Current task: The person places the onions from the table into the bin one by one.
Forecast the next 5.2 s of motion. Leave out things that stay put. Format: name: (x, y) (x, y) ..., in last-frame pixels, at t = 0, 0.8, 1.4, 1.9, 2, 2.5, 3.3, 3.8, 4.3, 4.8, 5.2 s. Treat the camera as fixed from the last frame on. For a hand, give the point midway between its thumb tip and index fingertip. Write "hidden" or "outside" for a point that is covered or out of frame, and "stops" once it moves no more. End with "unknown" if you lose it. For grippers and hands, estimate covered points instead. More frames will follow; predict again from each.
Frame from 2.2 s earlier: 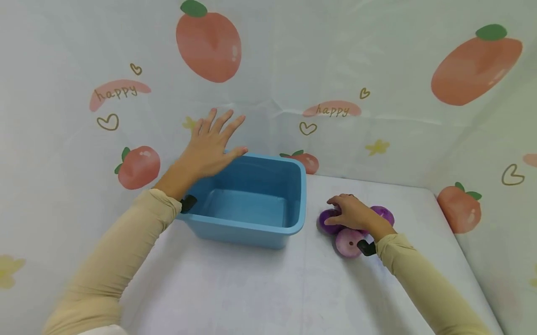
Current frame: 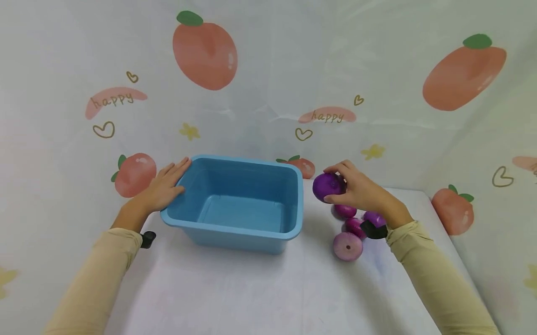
dark purple onion: (328, 187) (279, 160) (233, 171) (208, 179) (208, 181) (212, 190) (219, 201) stops
right hand: (324, 188) (275, 157) (230, 167) (205, 176) (203, 178) (207, 188) (209, 194) (202, 183) (228, 158) (298, 159) (336, 178)

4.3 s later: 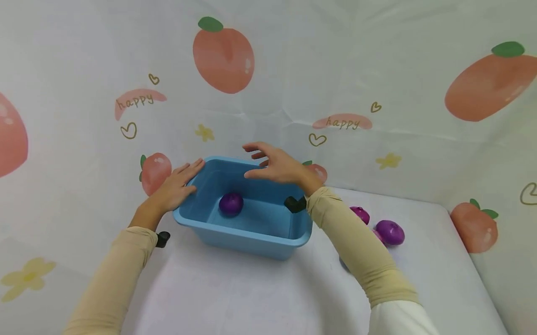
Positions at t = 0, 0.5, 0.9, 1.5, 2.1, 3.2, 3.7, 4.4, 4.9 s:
magenta onion: (360, 216) (360, 216) (360, 216) (360, 216) (357, 217) (343, 169) (296, 159) (237, 175) (218, 196)
right hand: (241, 160) (311, 165) (349, 185) (355, 208) (353, 213) (339, 165) (293, 155) (231, 172) (210, 195)

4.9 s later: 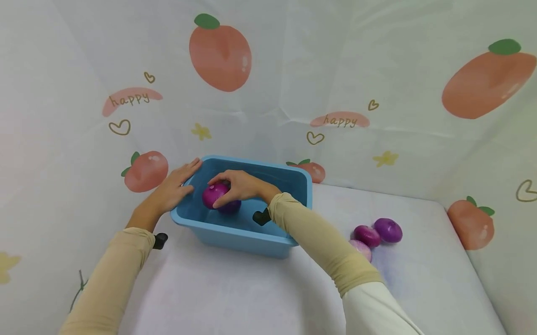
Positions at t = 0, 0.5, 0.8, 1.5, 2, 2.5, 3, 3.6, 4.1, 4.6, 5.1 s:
magenta onion: (216, 195) (216, 209) (215, 212) (212, 222) stops
right hand: (208, 195) (208, 210) (207, 214) (209, 213) (214, 192) (263, 176) (345, 172) (390, 201) (386, 217) (383, 228) (386, 219)

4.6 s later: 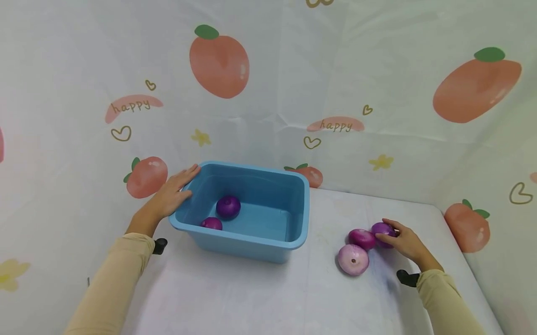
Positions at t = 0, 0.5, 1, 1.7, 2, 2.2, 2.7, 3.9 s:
bright purple onion: (383, 234) (384, 226) (378, 193) (333, 159) (301, 157) (273, 164) (238, 183) (233, 215)
right hand: (379, 230) (382, 221) (378, 189) (330, 151) (295, 152) (266, 160) (230, 180) (222, 217)

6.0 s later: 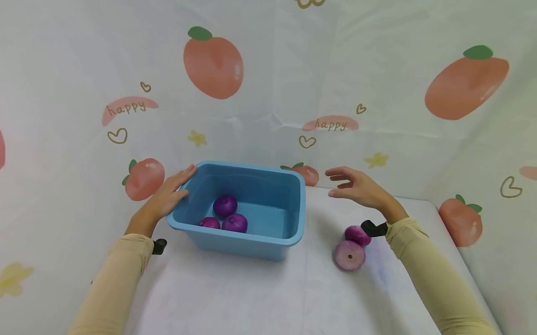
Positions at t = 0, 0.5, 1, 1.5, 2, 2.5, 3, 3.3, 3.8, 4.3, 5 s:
magenta onion: (357, 235) (357, 235) (357, 235) (354, 235) (358, 220) (353, 198) (322, 178) (294, 173) (252, 171) (230, 175) (240, 200)
right hand: (326, 184) (354, 212) (353, 229) (354, 233) (355, 217) (353, 195) (319, 179) (286, 174) (244, 171) (222, 176) (233, 201)

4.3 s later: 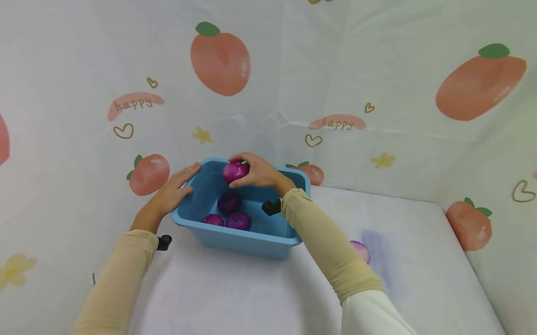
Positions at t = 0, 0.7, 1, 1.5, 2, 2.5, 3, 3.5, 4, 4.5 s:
magenta onion: (236, 173) (245, 198) (246, 199) (253, 209) stops
pale pink onion: (360, 251) (360, 251) (360, 251) (360, 251) (360, 251) (360, 251) (360, 251) (360, 251) (357, 271) (352, 255)
right hand: (227, 173) (237, 199) (240, 200) (239, 198) (233, 193) (271, 175) (336, 203) (347, 247) (344, 267) (341, 249)

